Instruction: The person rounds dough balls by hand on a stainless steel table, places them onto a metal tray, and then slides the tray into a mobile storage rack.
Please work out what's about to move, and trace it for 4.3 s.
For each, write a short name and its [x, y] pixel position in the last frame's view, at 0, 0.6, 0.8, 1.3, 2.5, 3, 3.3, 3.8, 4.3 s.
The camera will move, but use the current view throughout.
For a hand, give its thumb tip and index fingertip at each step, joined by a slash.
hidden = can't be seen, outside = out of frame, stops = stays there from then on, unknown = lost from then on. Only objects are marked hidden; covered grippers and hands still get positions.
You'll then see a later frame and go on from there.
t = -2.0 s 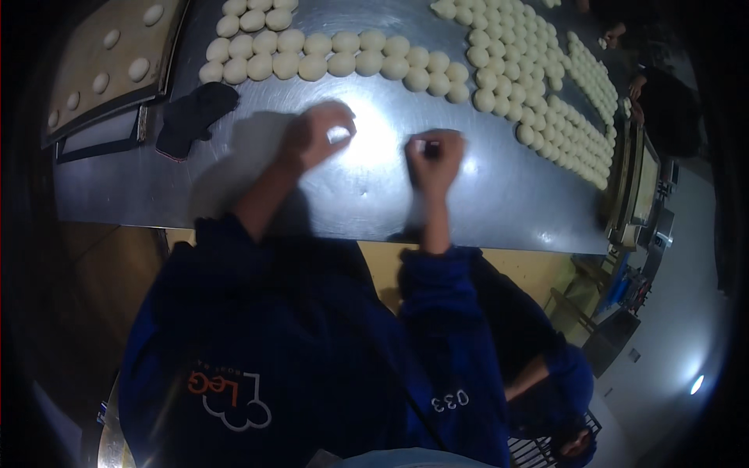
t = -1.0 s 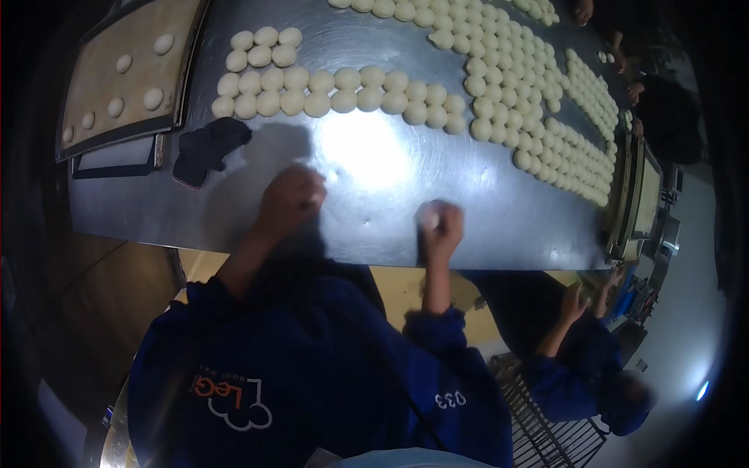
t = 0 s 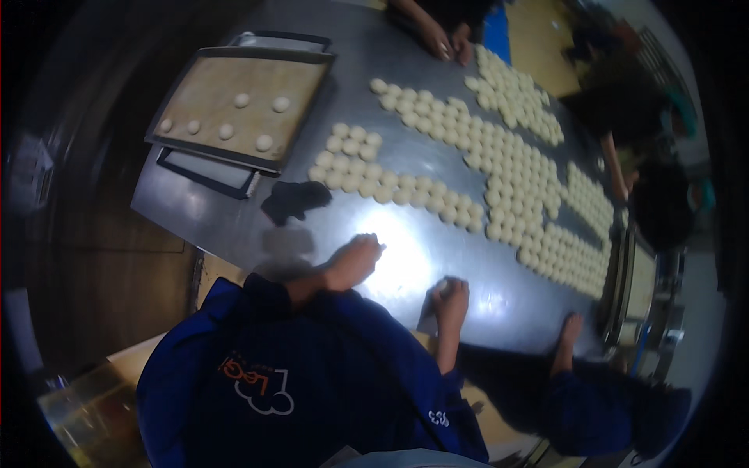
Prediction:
round dough ball: [287, 217] [194, 176] [181, 136] [212, 101] [190, 98] stops
round dough ball: [444, 287] [351, 177] [275, 156] [267, 167] [238, 87] [242, 97] [242, 96] [242, 75] [246, 79]
left hand: [371, 261]/[380, 251] [198, 186]/[196, 167] [183, 142]/[179, 126] [208, 106]/[209, 92] [177, 205]/[165, 194] stops
right hand: [436, 290]/[448, 279] [343, 183]/[349, 168] [268, 162]/[277, 142] [259, 172]/[271, 158] [234, 92]/[236, 82] [239, 102]/[241, 90] [242, 90]/[242, 78] [243, 75]/[247, 69] [249, 80]/[246, 66]

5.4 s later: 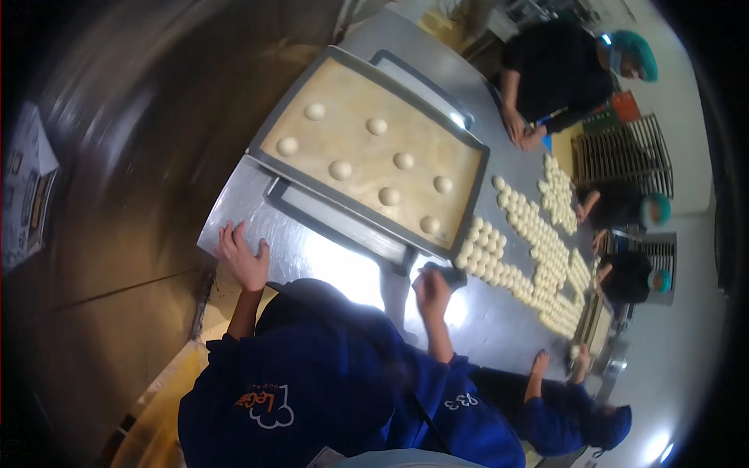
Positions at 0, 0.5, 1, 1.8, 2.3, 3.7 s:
round dough ball: [377, 125] [377, 125] [377, 125] [375, 127] [348, 127] [373, 137]
black cloth mitt: [445, 276] [445, 276] [445, 276] [445, 276] [445, 276] [424, 278]
left hand: [259, 242]/[242, 223] [281, 139]/[280, 122] [304, 112]/[308, 97] [363, 135]/[378, 123] [341, 137]/[355, 113] [402, 289]/[410, 281]
right hand: [420, 279]/[421, 272] [456, 270]/[465, 262] [436, 299]/[441, 295] [428, 302]/[433, 298] [427, 300]/[432, 298] [481, 302]/[486, 297]

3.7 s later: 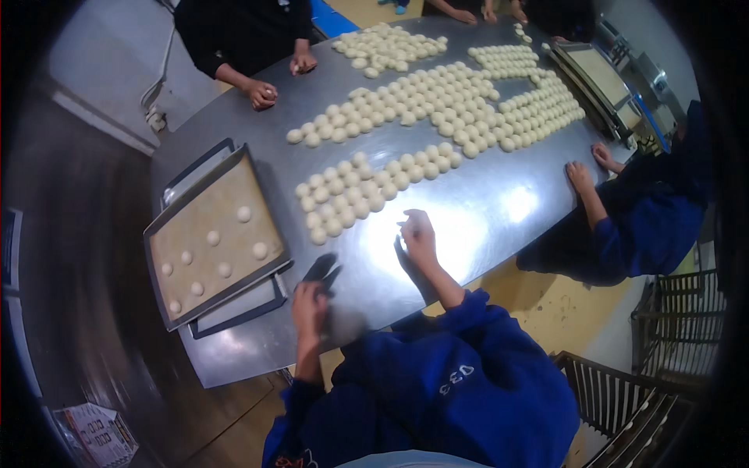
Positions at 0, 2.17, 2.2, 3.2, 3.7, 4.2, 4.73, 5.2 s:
round dough ball: hidden [372, 259] [387, 263] [386, 253] [377, 260] [367, 266] [370, 268] [317, 302]
round dough ball: hidden [442, 211] [438, 224] [447, 222] [472, 253] [468, 222] [453, 237] [341, 215]
black cloth mitt: [318, 275] [257, 337] stops
left hand: [321, 296]/[321, 285] [389, 269]/[385, 266] [398, 261]/[393, 259] [394, 253]/[390, 246] [385, 283]/[382, 278] [374, 261]/[371, 255] [380, 280]/[362, 251] [323, 309]/[299, 275]
right hand: [408, 224]/[406, 214] [448, 241]/[448, 237] [438, 245]/[438, 241] [440, 228]/[441, 223] [457, 255]/[459, 250] [454, 222]/[458, 219] [450, 249]/[449, 220] [347, 222]/[340, 204]

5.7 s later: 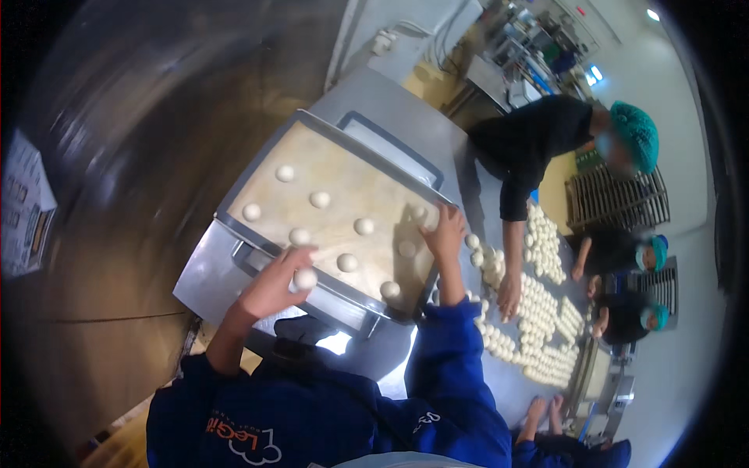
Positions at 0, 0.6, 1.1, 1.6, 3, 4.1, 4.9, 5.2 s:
round dough ball: [304, 278] [379, 197] stops
round dough ball: hidden hidden hidden hidden [450, 397] [456, 400] [469, 402] [470, 397]
left hand: [305, 291]/[314, 249] [382, 212]/[405, 168] [372, 364]/[378, 334] [435, 381]/[439, 358] [415, 394]/[415, 391] [423, 386]/[425, 382] [424, 384]/[434, 373] [412, 389]/[426, 374]
right hand: [422, 226]/[438, 205] [465, 415]/[473, 412] [509, 317]/[523, 310] [501, 324]/[512, 314] [442, 389]/[446, 389] [444, 392]/[450, 391] [453, 394]/[464, 387] [452, 399]/[468, 382]

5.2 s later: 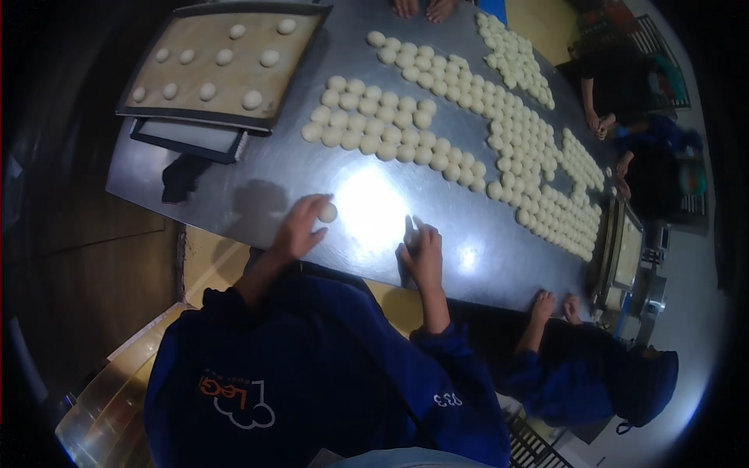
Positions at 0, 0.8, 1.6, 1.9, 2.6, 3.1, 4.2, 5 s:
metal baking tray with liner: [220, 63] [220, 63] [220, 63] [220, 63] [220, 63] [223, 65] [222, 96] [238, 141]
round dough ball: [163, 54] [163, 54] [163, 54] [163, 54] [163, 54] [163, 62] [157, 90] [152, 115]
round dough ball: [187, 56] [187, 56] [187, 56] [187, 56] [187, 56] [191, 62] [186, 93] [184, 134]
round dough ball: [238, 30] [238, 30] [238, 30] [238, 30] [238, 30] [242, 36] [238, 63] [250, 109]
round dough ball: [287, 26] [287, 26] [287, 26] [287, 26] [287, 26] [285, 27] [283, 53] [318, 122]
round dough ball: [413, 239] [212, 79] [203, 24] [203, 24] [203, 24] [208, 27] [203, 51] [216, 80]
round dough ball: [326, 212] [151, 187] [126, 123] [178, 28] [185, 33] [190, 35] [180, 62] [177, 72]
left hand: [323, 229]/[331, 202] [155, 186]/[149, 168] [126, 130]/[117, 109] [179, 35]/[176, 16] [144, 91]/[137, 83] [149, 112]/[141, 110] [138, 124]/[142, 133] [127, 132]/[144, 139]
right hand: [402, 249]/[418, 221] [249, 88]/[252, 73] [250, 26]/[259, 7] [357, 133]/[366, 127] [306, 124]/[318, 120] [312, 111]/[344, 102] [323, 133]/[328, 153] [309, 227]/[311, 236]

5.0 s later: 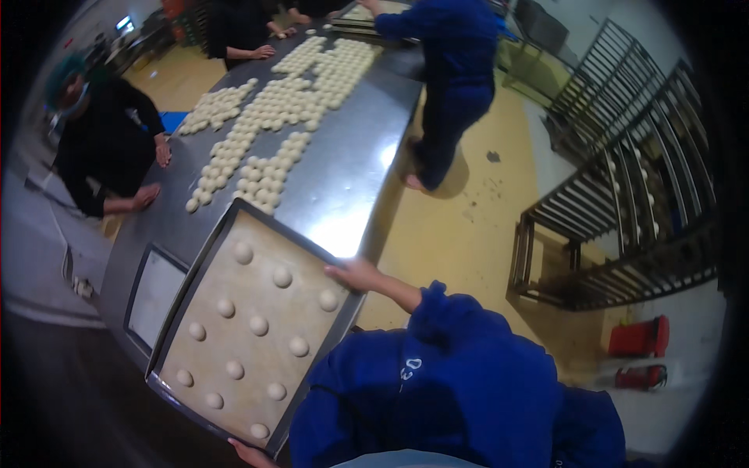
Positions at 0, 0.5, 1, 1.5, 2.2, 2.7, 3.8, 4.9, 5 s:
metal baking tray with liner: [252, 328] [416, 242] [512, 230] [541, 192] [567, 203] [579, 203] [588, 206] hidden hidden
round dough ball: [214, 400] [345, 247] [481, 184] [521, 142] [567, 153] [583, 159] hidden hidden hidden
round dough ball: [235, 370] [392, 249] [504, 215] [536, 172] [569, 181] [582, 183] hidden hidden hidden
round dough ball: [226, 308] [428, 207] [538, 218] [566, 193] [587, 212] [597, 214] hidden hidden hidden
round dough ball: [243, 253] [477, 195] [571, 235] [591, 213] [601, 240] [609, 240] hidden hidden hidden
round dough ball: [197, 331] [393, 194] [527, 189] [560, 165] [592, 186] [602, 192] hidden hidden hidden
round dough ball: [185, 378] [319, 205] [477, 163] [526, 140] [575, 159] [587, 168] hidden hidden hidden
left hand: [226, 434]/[239, 424] [288, 289]/[293, 290] [413, 185]/[406, 199] [479, 132]/[469, 141] [531, 136]/[521, 138] [548, 143]/[538, 144] [580, 174]/[586, 188] [528, 327]/[520, 331] [514, 331]/[506, 334]
right hand: [324, 269]/[336, 272] [499, 263]/[494, 272] [552, 303]/[543, 304] [556, 286]/[546, 291] [554, 286]/[545, 294] [565, 276]/[556, 277] [577, 295]/[578, 284] [423, 280]/[417, 281] [420, 278]/[415, 281]

